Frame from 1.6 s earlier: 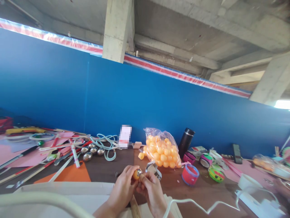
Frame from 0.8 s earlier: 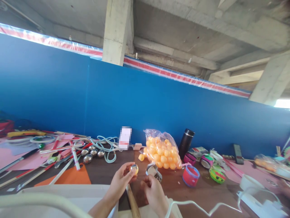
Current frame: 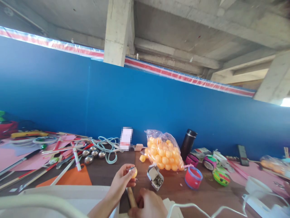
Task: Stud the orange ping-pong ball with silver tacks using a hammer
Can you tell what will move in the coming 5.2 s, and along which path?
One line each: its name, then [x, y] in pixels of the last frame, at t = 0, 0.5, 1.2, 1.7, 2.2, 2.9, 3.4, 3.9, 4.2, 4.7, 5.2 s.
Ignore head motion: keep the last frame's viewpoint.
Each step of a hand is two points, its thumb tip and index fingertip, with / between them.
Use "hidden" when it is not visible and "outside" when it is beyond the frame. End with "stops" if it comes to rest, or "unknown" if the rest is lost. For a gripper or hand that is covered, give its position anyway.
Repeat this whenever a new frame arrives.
orange ping-pong ball studded with tacks: [133, 173] [131, 172] [127, 163] [120, 162] [121, 162] [121, 161] [123, 160] [123, 159] [123, 159] [121, 160] [119, 161]
wooden-handled hammer: [132, 199] [133, 198] [139, 178] [134, 175] [135, 175] [136, 174] [138, 172] [137, 172] [137, 172] [133, 175] [131, 176]
left hand: [136, 167]/[135, 167] [137, 170]/[135, 167] [128, 166]/[127, 157] [123, 162]/[121, 156] [123, 162]/[120, 156] [124, 162]/[121, 156] [125, 162]/[122, 155] [125, 161]/[123, 154] [125, 161]/[123, 154] [125, 161]/[121, 154] [123, 162]/[120, 154]
right hand: [135, 212]/[138, 207] [135, 212]/[138, 206] [142, 189]/[141, 188] [139, 192]/[140, 186] [141, 192]/[140, 185] [142, 191]/[141, 185] [142, 188]/[142, 182] [141, 189]/[142, 183] [141, 189]/[141, 183] [141, 192]/[139, 185] [140, 193]/[138, 187]

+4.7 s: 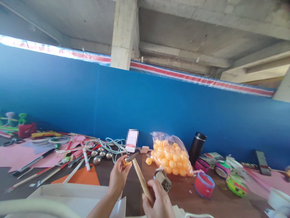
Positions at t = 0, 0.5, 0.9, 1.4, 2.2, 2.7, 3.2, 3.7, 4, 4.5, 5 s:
orange ping-pong ball studded with tacks: [128, 162] [126, 163] [126, 162] [127, 163] [126, 163] [124, 161] [126, 162] [132, 167] [134, 168] [135, 169] [136, 169]
wooden-handled hammer: [140, 177] [138, 179] [137, 179] [137, 179] [137, 180] [139, 186] [141, 212] stops
left hand: [131, 163]/[128, 156] [129, 164]/[127, 156] [129, 164]/[127, 156] [129, 165]/[128, 157] [129, 165]/[127, 157] [127, 162]/[124, 155] [128, 164]/[126, 156] [134, 170]/[133, 160] [135, 171]/[135, 162] [136, 172]/[136, 162] [138, 173]/[137, 163]
right hand: [148, 196]/[146, 189] [147, 197]/[145, 191] [147, 196]/[145, 191] [147, 195]/[145, 190] [147, 196]/[145, 191] [144, 198]/[144, 198] [165, 180]/[163, 183] [165, 184]/[163, 187] [165, 183]/[164, 187] [167, 185]/[166, 188] [169, 181]/[168, 186]

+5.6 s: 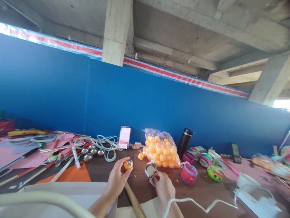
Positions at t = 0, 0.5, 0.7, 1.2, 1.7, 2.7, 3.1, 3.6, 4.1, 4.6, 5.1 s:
orange ping-pong ball studded with tacks: [129, 164] [129, 164] [129, 165] [129, 165] [129, 165] [129, 165] [130, 165] [133, 168] [136, 170] stops
silver tack: hidden hidden hidden hidden hidden hidden [157, 168] [145, 171] [142, 173] stops
left hand: [130, 167]/[129, 158] [130, 168]/[130, 158] [130, 167]/[130, 159] [130, 167]/[130, 159] [130, 167]/[130, 159] [131, 168]/[130, 159] [131, 168]/[131, 159] [135, 171]/[134, 161] [137, 175]/[137, 163] [137, 177]/[139, 165] [135, 178]/[140, 166]
right hand: [155, 177]/[154, 178] [159, 174]/[157, 177] [156, 176]/[155, 178] [157, 176]/[155, 179] [158, 173]/[156, 176] [157, 177]/[156, 179] [158, 167]/[157, 171] [146, 169]/[146, 174] [143, 170]/[143, 175] [140, 173]/[139, 174] [142, 172]/[142, 175]

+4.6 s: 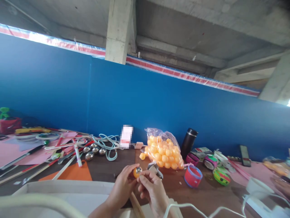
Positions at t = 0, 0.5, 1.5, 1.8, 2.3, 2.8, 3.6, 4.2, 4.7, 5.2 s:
orange ping-pong ball studded with tacks: [137, 172] [137, 173] [137, 173] [138, 173] [138, 174] [138, 175] [138, 176] [135, 170] [134, 167] [129, 162]
wooden-handled hammer: [136, 206] [136, 206] [136, 206] [136, 206] [136, 206] [136, 206] [136, 206] [136, 206] [130, 196] [132, 190]
left hand: [137, 178]/[140, 166] [136, 179]/[141, 167] [135, 179]/[141, 167] [135, 180]/[141, 167] [137, 179]/[141, 167] [136, 180]/[141, 168] [136, 181]/[141, 169] [137, 175]/[136, 163] [135, 166]/[135, 162] [131, 165]/[129, 156]
right hand: [141, 174]/[140, 175] [143, 173]/[143, 176] [143, 173]/[142, 179] [143, 173]/[143, 178] [143, 174]/[142, 179] [142, 174]/[144, 174] [142, 175]/[145, 175] [147, 173]/[147, 178] [138, 200]/[140, 199] [139, 199]/[138, 197]

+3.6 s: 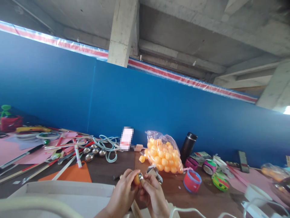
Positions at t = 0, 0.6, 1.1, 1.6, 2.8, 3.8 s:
orange ping-pong ball studded with tacks: [138, 179] [135, 172] [135, 170] [130, 164] [120, 159] [121, 159]
wooden-handled hammer: [136, 210] [136, 210] [130, 198] [132, 193] [134, 175] [137, 172]
left hand: [136, 184]/[141, 172] [137, 178]/[136, 166] [136, 169]/[135, 164] [132, 167]/[130, 159] [124, 160]/[120, 155] [124, 160]/[121, 155]
right hand: [143, 178]/[145, 178] [147, 177]/[147, 181] [138, 203]/[140, 202] [138, 203]/[137, 201] [138, 190]/[136, 181] [140, 186]/[139, 179]

